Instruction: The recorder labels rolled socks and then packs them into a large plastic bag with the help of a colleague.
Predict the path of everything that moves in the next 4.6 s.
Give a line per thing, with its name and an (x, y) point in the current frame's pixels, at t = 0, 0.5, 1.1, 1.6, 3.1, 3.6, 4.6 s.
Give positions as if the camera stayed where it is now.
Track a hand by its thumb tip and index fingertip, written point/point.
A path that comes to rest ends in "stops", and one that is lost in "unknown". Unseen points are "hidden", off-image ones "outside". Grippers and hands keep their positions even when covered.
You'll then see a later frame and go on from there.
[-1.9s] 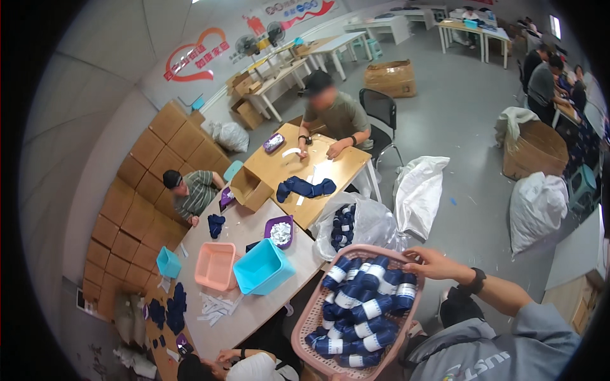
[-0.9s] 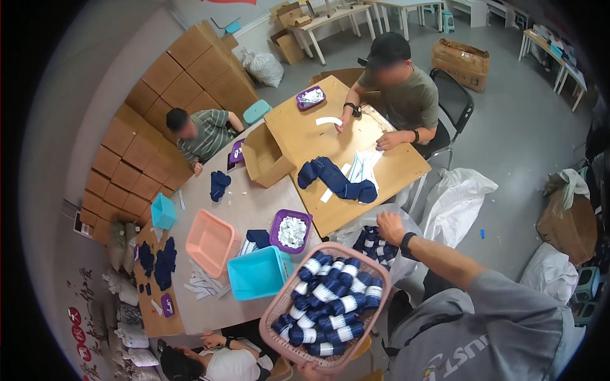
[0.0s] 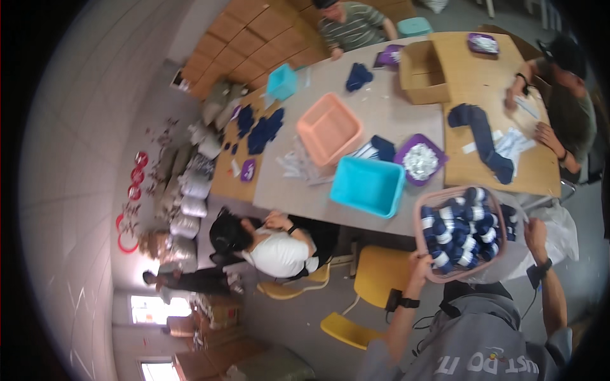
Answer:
pink perforated basket: (460, 233) (468, 232) (519, 202) (547, 196) (544, 210) (522, 212) outside
large clear plastic bag: (511, 233) (508, 222) (502, 224) (481, 233) (483, 235) (477, 232) (469, 236)
pile of rolled navy socks: (460, 231) (474, 236) (471, 232) (492, 232) (487, 229) stops
left hand: (429, 257)/(428, 254) (447, 256)/(448, 256) (454, 245)/(455, 242) (478, 242)/(477, 244) (454, 272)/(455, 280) (428, 281)/(430, 282) outside
right hand: (526, 221)/(530, 227) (520, 211)/(525, 222) (527, 212)/(527, 226) (532, 216)/(532, 229) (539, 225)/(539, 233) (537, 230)/(538, 237) (426, 353)/(430, 345)

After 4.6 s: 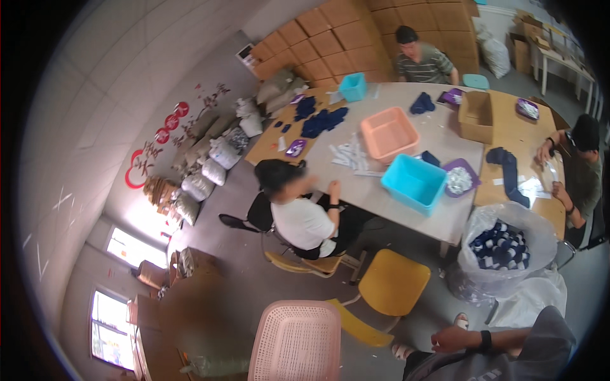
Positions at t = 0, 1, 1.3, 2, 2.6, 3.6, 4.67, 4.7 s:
pink perforated basket: (296, 345) (197, 297) (206, 262) (228, 197) (257, 164) (269, 133) stops
left hand: outside (204, 337)/(206, 336) (201, 289)/(204, 287) (204, 223)/(207, 223) (200, 202)/(202, 204) (212, 196)/(213, 198) (243, 273)/(242, 276) (245, 276)/(243, 279)
right hand: (433, 350)/(436, 344) (263, 324)/(273, 325) (215, 282)/(225, 289) (221, 205)/(224, 208) (251, 169)/(253, 171) (214, 215)/(219, 218) (227, 314)/(233, 318) (228, 316)/(235, 319)

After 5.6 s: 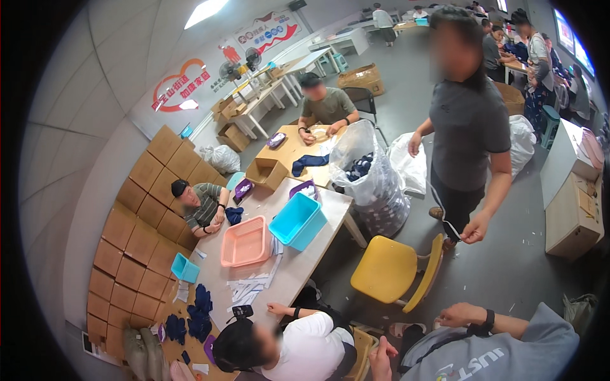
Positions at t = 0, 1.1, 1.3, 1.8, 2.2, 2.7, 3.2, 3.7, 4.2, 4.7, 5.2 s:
left hand: (378, 339)/(389, 355) (343, 349)/(353, 349) (339, 346)/(350, 347) (326, 346)/(335, 344) (320, 343)/(329, 342) (321, 342)/(329, 343) (321, 342)/(330, 343) (323, 343)/(329, 342) (324, 341)/(331, 341) (327, 342)/(336, 343) (337, 341)/(346, 343)
right hand: (441, 325)/(444, 320) (421, 322)/(429, 317) (422, 324)/(429, 318) (403, 322)/(412, 316) (401, 320)/(409, 315) (398, 319)/(405, 313) (399, 318)/(407, 311) (421, 290)/(432, 288) (433, 282)/(435, 286) (434, 281)/(437, 281) (450, 280)/(455, 281)

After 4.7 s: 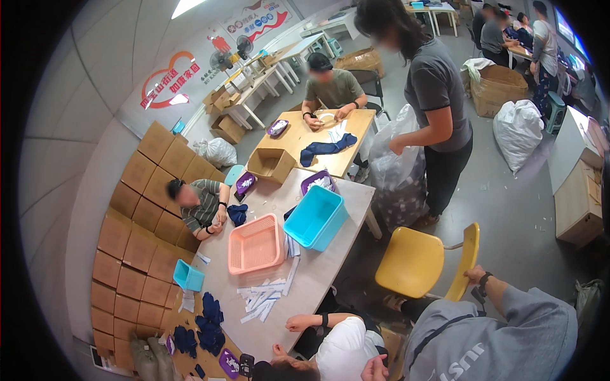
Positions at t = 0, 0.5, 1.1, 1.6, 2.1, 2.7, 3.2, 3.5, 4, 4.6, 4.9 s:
white tie string: (375, 207) (375, 207) (375, 207) (375, 207) (375, 207) (375, 207) (375, 207) (375, 207) (388, 188) (368, 154) (341, 155)
left hand: (378, 361)/(386, 360) (385, 356)/(394, 356) (388, 354)/(396, 355) (374, 372)/(383, 370) (362, 364)/(369, 362) (347, 335)/(356, 344) (352, 318)/(360, 316) (341, 283)/(350, 283) (325, 221)/(334, 225) (321, 227)/(328, 232) (335, 239)/(340, 242)
right hand: (465, 274)/(467, 273) (480, 272)/(484, 272) (455, 292)/(462, 292) (391, 284)/(395, 287) (358, 272)/(363, 274) (354, 263)/(361, 269) (390, 244)/(398, 237) (413, 216)/(417, 207) (407, 214)/(404, 218) (391, 187)/(389, 192) (366, 203)/(368, 213)

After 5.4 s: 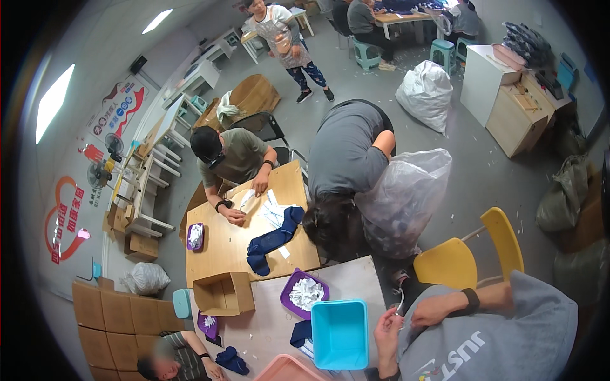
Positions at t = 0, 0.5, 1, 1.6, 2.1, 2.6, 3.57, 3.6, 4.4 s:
white tie string: (400, 302) (395, 309) (421, 303) (418, 313) (460, 289) (427, 284) (411, 246) (411, 247) (410, 231)
left hand: (396, 316)/(396, 310) (365, 326)/(365, 322) (362, 336)/(365, 328) (312, 335)/(311, 327) (312, 324)/(310, 316) (317, 302)/(314, 294) (329, 288)/(311, 280) (329, 288)/(311, 280) (340, 262)/(331, 256)
right hand: (414, 327)/(420, 323) (414, 295)/(411, 298) (447, 252)/(438, 267) (464, 271)/(476, 277) (508, 212)/(496, 226) (468, 253)/(465, 268) (442, 246)/(459, 250) (442, 247)/(459, 251) (453, 231)/(457, 241)

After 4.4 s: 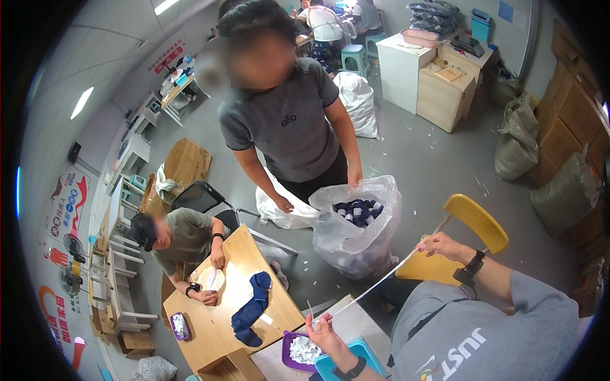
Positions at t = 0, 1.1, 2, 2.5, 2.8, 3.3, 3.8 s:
large clear plastic bag: (356, 229) (345, 223) (342, 213) (341, 223) (340, 227) stops
left hand: (321, 318)/(309, 315) (360, 261)/(359, 253) (361, 244)/(361, 245) (357, 248)/(360, 247) (365, 242)/(358, 257) (365, 249)/(364, 249) (332, 259)/(325, 265)
right hand: (420, 247)/(428, 254) (368, 228)/(373, 242) (361, 244)/(362, 249) (364, 256)/(369, 259) (366, 265)/(372, 266) (399, 224)/(407, 234) (368, 246)/(371, 249)

